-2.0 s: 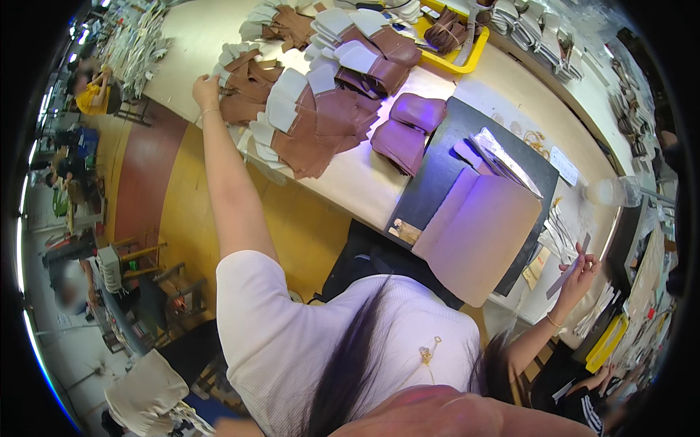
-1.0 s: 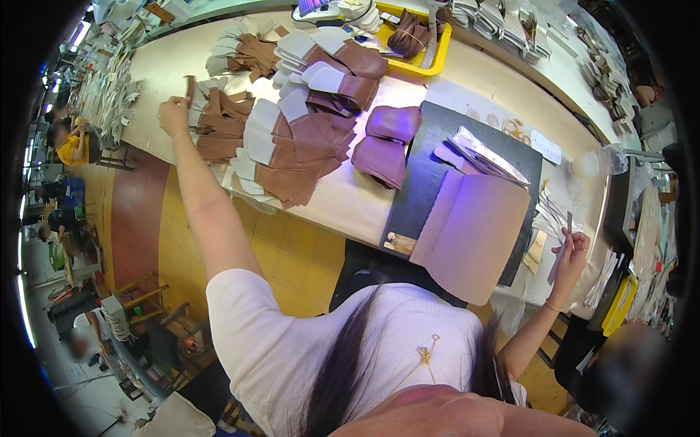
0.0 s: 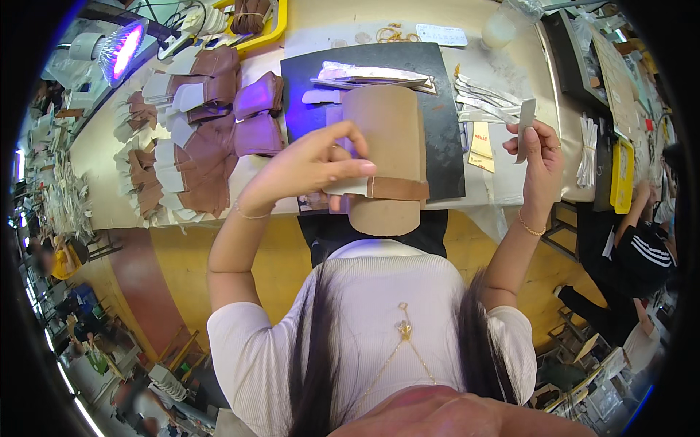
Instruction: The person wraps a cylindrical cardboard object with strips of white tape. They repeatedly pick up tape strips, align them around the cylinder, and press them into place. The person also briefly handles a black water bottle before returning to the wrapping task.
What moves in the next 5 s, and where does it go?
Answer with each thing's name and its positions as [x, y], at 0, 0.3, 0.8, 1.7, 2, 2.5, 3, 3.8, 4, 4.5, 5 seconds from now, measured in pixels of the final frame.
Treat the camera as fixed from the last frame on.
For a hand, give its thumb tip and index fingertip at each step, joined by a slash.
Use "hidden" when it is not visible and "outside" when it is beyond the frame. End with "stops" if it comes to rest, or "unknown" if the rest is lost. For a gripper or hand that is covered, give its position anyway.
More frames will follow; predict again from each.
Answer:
white tape strip: [525, 127] [411, 172] [381, 195] [394, 196] [392, 197] [384, 200] [387, 195] [367, 202] [364, 203] [354, 203] [370, 199]
brown leather strip with white tip: [385, 188] [384, 187] [385, 187] [388, 186] [391, 187] [385, 189] [387, 185] [371, 207] [368, 193] [357, 196] [375, 202]
left hand: [370, 179]/[365, 166] [346, 187]/[350, 175] [335, 158]/[358, 178] [353, 191]/[359, 180] [349, 190]/[354, 182] [347, 191]/[350, 185] [326, 190]/[329, 182] [327, 189]/[328, 182] [305, 193]/[307, 184] [303, 185]/[308, 179] [334, 179]/[338, 174]
right hand: [527, 127]/[519, 120] [437, 173]/[437, 172] [389, 191]/[398, 193] [399, 199]/[410, 193] [407, 195]/[417, 195] [406, 195]/[424, 197] [442, 189]/[452, 191] [412, 185]/[419, 189] [421, 188]/[427, 191] [409, 188]/[413, 194] [412, 178]/[426, 178]

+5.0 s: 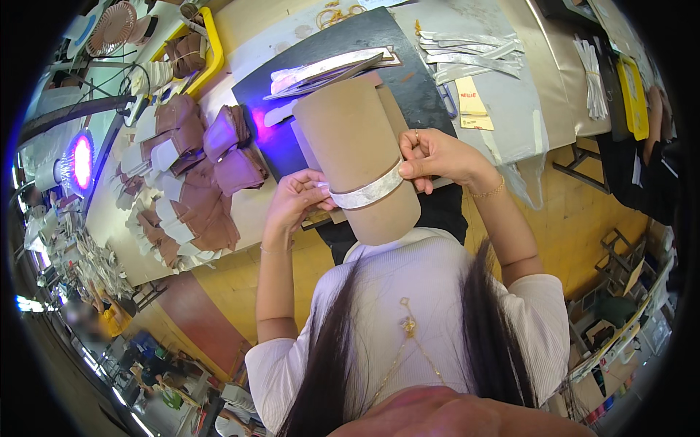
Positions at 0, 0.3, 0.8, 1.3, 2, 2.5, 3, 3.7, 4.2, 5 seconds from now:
white tape strip: [369, 193] [371, 181] [390, 168] [371, 177] [362, 154] [336, 61] [329, 64] stops
brown leather strip with white tip: [370, 201] [372, 191] [373, 188] [374, 186] [364, 150] hidden hidden hidden hidden hidden
left hand: [325, 187]/[327, 180] [312, 197]/[314, 189] [317, 191]/[319, 183] [319, 189]/[321, 181] [293, 173]/[294, 162] [257, 100]/[259, 86] [254, 101]/[243, 90] [157, 216]/[153, 210] [130, 197]/[129, 197] [118, 182]/[115, 196]
right hand: [397, 170]/[415, 162] [427, 134]/[438, 111] [364, 251]/[334, 201] [433, 177]/[421, 122] [539, 126]/[465, 69] [436, 33]/[416, 17] [455, 37]/[447, 28] [472, 38]/[471, 32] [478, 37]/[475, 33] [508, 53]/[509, 50]

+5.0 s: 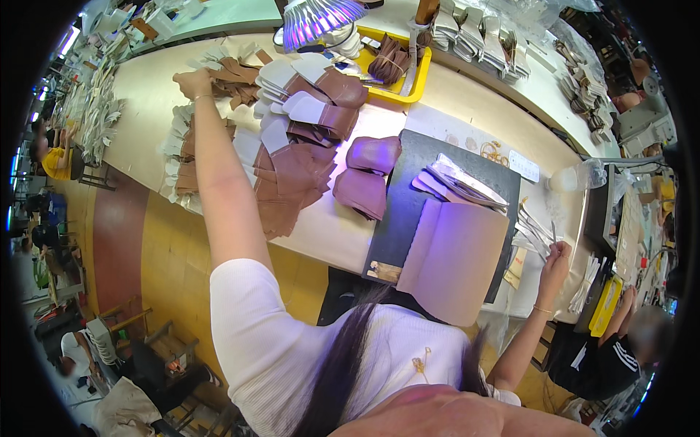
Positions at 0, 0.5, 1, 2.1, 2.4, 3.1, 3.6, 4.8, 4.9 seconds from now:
white tape strip: [552, 236] [565, 226] [553, 260] [444, 266] [445, 266] [449, 270] [446, 270] [423, 269] [421, 268]
brown leather strip with white tip: hidden [284, 123] [466, 271] [454, 279] [454, 280] [463, 268] [461, 266] [440, 279] [438, 278]
left hand: [205, 67]/[187, 74] [250, 117]/[244, 102] [451, 267]/[451, 256] [438, 267]/[438, 258] [437, 269]/[438, 259] [430, 268]/[431, 252] [426, 266]/[424, 247] [409, 255]/[408, 234] [407, 254]/[407, 233]
right hand: [555, 248]/[556, 247] [566, 238]/[565, 235] [555, 267]/[554, 261] [471, 269]/[472, 274] [472, 272]/[473, 275] [480, 276]/[482, 276] [477, 275]/[487, 276] [474, 277]/[469, 282] [474, 278]/[467, 282]

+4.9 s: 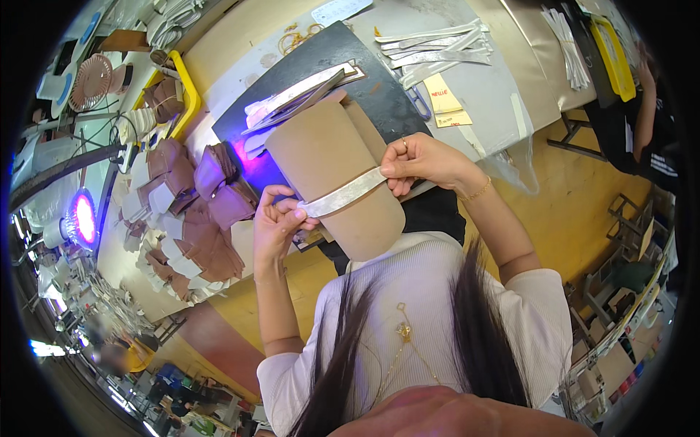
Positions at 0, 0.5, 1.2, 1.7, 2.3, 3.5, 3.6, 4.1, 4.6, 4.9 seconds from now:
white tape strip: [346, 193] [345, 189] [330, 190] [344, 182] [284, 75] [297, 85] stops
brown leather strip with white tip: [348, 201] [346, 196] [332, 200] [346, 190] hidden hidden hidden hidden hidden hidden
white tape strip: hidden hidden hidden hidden hidden [441, 71] [444, 55] [482, 51] [448, 48] [433, 47]
left hand: [301, 210]/[290, 191] [301, 204]/[290, 187] [301, 203]/[286, 195] [295, 205]/[282, 193] [229, 122]/[223, 114] [140, 232]/[141, 228] [132, 229]/[133, 227] [143, 187]/[142, 197] [90, 257]/[84, 248] [100, 303]/[84, 300]
right hand: [383, 169]/[387, 174] [386, 165]/[386, 168] [364, 233]/[342, 177] [454, 127]/[411, 103] [349, 41]/[346, 20] [456, 73]/[455, 66] [459, 67]/[461, 60] [493, 68]/[497, 65] [458, 60]/[461, 59] [441, 63]/[443, 57]

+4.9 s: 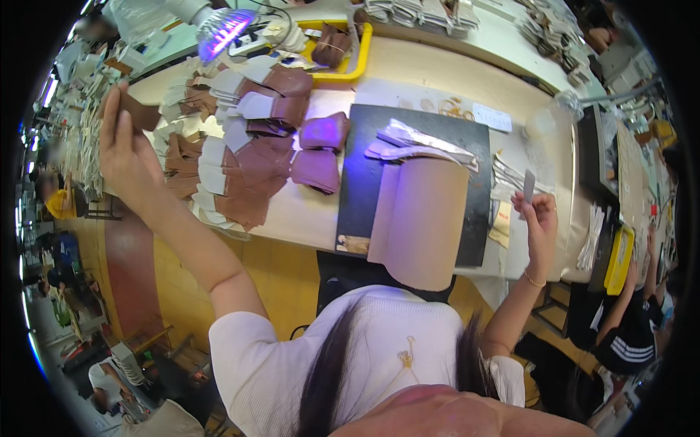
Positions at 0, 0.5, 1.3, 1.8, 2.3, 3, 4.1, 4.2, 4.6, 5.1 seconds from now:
white tape strip: [528, 190] [477, 219] [454, 183] [424, 218] [446, 313] [424, 249] stops
brown leather strip with white tip: [139, 111] [412, 166] [434, 176] [507, 129] [451, 252] [431, 240] hidden hidden [429, 240] [430, 240]
brown leather strip with white tip: [142, 116] [425, 157] [429, 191] [433, 188] stops
left hand: [132, 110]/[117, 88] [443, 205]/[398, 135] [398, 166]/[387, 150] [426, 80]/[427, 64] [404, 239]/[404, 228] [401, 228]/[408, 231] [399, 242]/[404, 231] [400, 242]/[404, 231] [398, 242]/[401, 225] [396, 242]/[398, 216]
right hand: [526, 202]/[529, 200] [484, 217]/[475, 208] [460, 204]/[460, 193] [435, 226]/[438, 215] [471, 309]/[469, 300] [437, 247]/[438, 248] [436, 244]/[438, 246] [436, 244]/[439, 247] [441, 249]/[446, 248] [439, 248]/[446, 247]

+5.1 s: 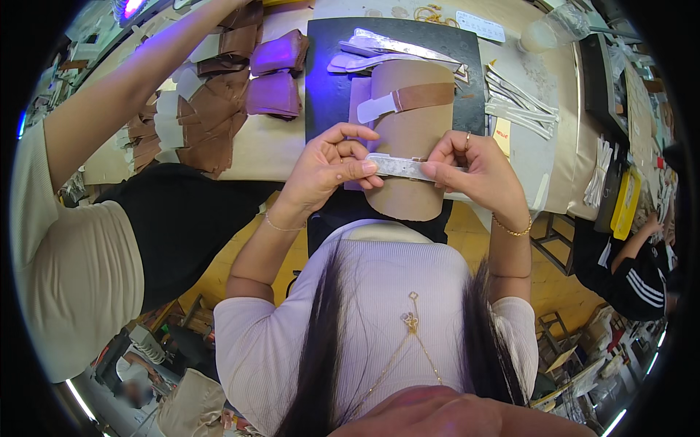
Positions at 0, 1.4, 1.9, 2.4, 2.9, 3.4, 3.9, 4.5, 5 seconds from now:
white tape strip: [407, 168] [410, 168] [402, 168] [399, 173] [394, 172] [396, 168] [387, 165] [412, 180] [391, 51]
brown leather strip with white tip: [413, 160] [409, 158] [399, 177] [400, 165] [396, 180] [401, 176] [390, 174] [417, 172] hidden
left hand: [371, 164]/[372, 134] [357, 161]/[344, 126] [356, 160]/[343, 125] [345, 158]/[332, 124] [349, 156]/[338, 123] [349, 161]/[340, 129] [357, 160]/[341, 125] [338, 162]/[335, 133] [335, 37]/[332, 26]
right hand: [425, 169]/[434, 168] [452, 172]/[462, 176] [440, 167]/[446, 174] [449, 169]/[446, 174] [435, 165]/[434, 167] [489, 157]/[484, 140] [402, 224]/[410, 158] [481, 169]/[473, 136] [514, 76]/[513, 69]

